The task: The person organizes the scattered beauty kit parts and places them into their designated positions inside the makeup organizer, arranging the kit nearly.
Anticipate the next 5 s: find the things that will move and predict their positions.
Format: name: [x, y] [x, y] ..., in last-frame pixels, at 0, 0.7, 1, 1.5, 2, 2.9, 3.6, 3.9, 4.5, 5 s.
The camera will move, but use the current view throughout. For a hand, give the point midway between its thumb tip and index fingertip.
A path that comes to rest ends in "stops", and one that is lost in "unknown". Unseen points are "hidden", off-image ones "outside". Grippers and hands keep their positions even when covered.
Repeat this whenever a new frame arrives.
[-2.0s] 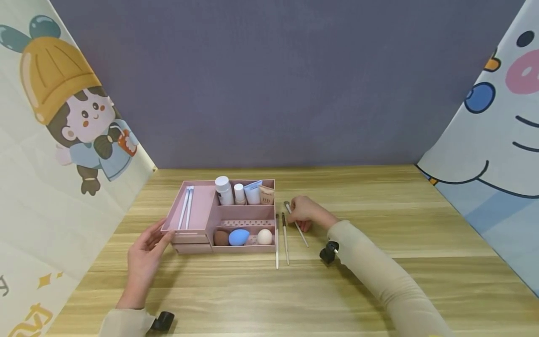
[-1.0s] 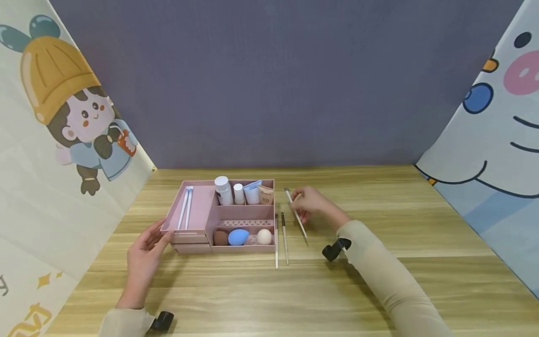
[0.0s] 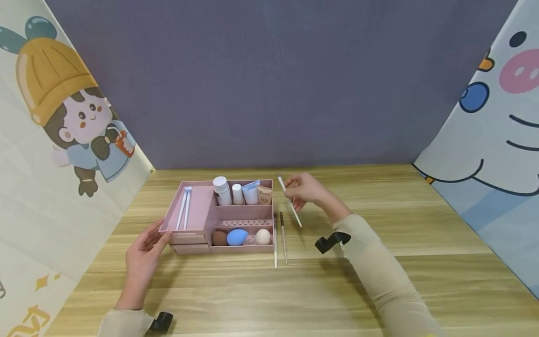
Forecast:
white makeup brush with light bristles: [290, 201] [277, 196] [267, 197] [253, 204] [235, 203] [209, 203] [192, 199] [189, 197] [191, 199] [190, 208]
right hand: [288, 194] [273, 190] [263, 191] [249, 195] [232, 196] [206, 196] [190, 193] [187, 191] [190, 194] [191, 197]

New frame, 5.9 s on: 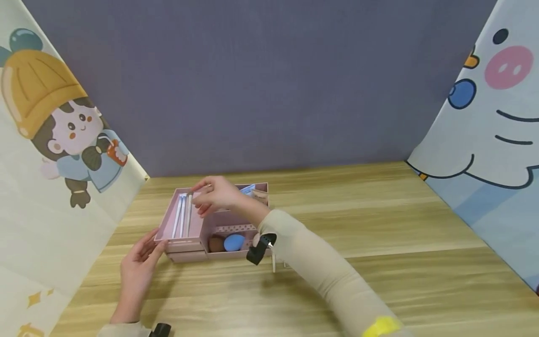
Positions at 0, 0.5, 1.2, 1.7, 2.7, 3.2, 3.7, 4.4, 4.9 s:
slim makeup brush with dark tip: [281, 241] [281, 241] [281, 241] [281, 241] [290, 239] [289, 236] [283, 215] [264, 202] [248, 201]
right hand: [192, 197] [234, 184] [281, 205] [282, 228] [285, 230] [284, 224] [280, 201] [258, 187] [242, 186]

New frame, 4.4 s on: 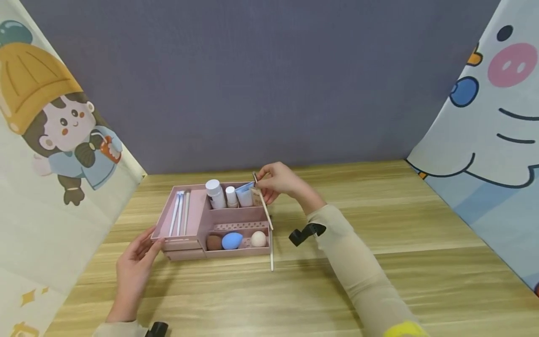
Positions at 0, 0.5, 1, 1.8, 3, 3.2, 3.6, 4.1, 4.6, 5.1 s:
slim makeup brush with dark tip: [264, 201] [247, 199] [226, 202] [215, 200] [198, 209] [198, 213] [198, 215] stops
left hand: [158, 235] [157, 237] [157, 237] [169, 234] [160, 239] [159, 240] unknown
right hand: [258, 186] [241, 184] [221, 186] [211, 182] [196, 201] [193, 201] [192, 196] [189, 199] [210, 199] [238, 201]

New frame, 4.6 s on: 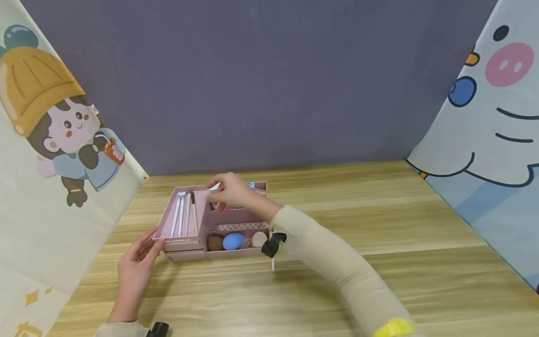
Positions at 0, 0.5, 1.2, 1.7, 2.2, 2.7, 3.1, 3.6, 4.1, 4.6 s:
white makeup brush with brown bristles: [272, 243] [272, 243] [272, 243] [272, 243] [272, 244] [285, 241] [288, 232] [291, 212] [291, 202] [280, 196]
right hand: [207, 195] [233, 196] [271, 202] [279, 224] [277, 230] [278, 228] [281, 217] [286, 197] [286, 186] [275, 179]

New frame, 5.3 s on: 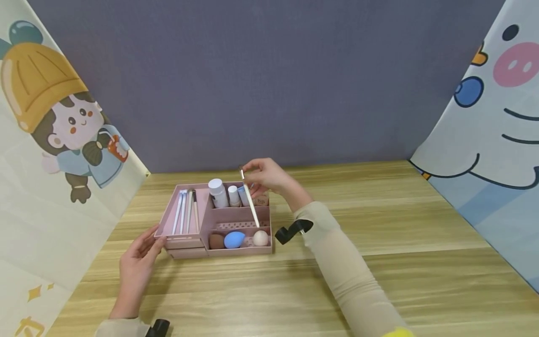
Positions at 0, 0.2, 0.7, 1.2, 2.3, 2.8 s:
white makeup brush with brown bristles: [250, 197] [242, 197] [226, 197] [212, 198] [195, 199] [194, 204]
right hand: [243, 178] [236, 178] [221, 177] [209, 177] [195, 181] [194, 186]

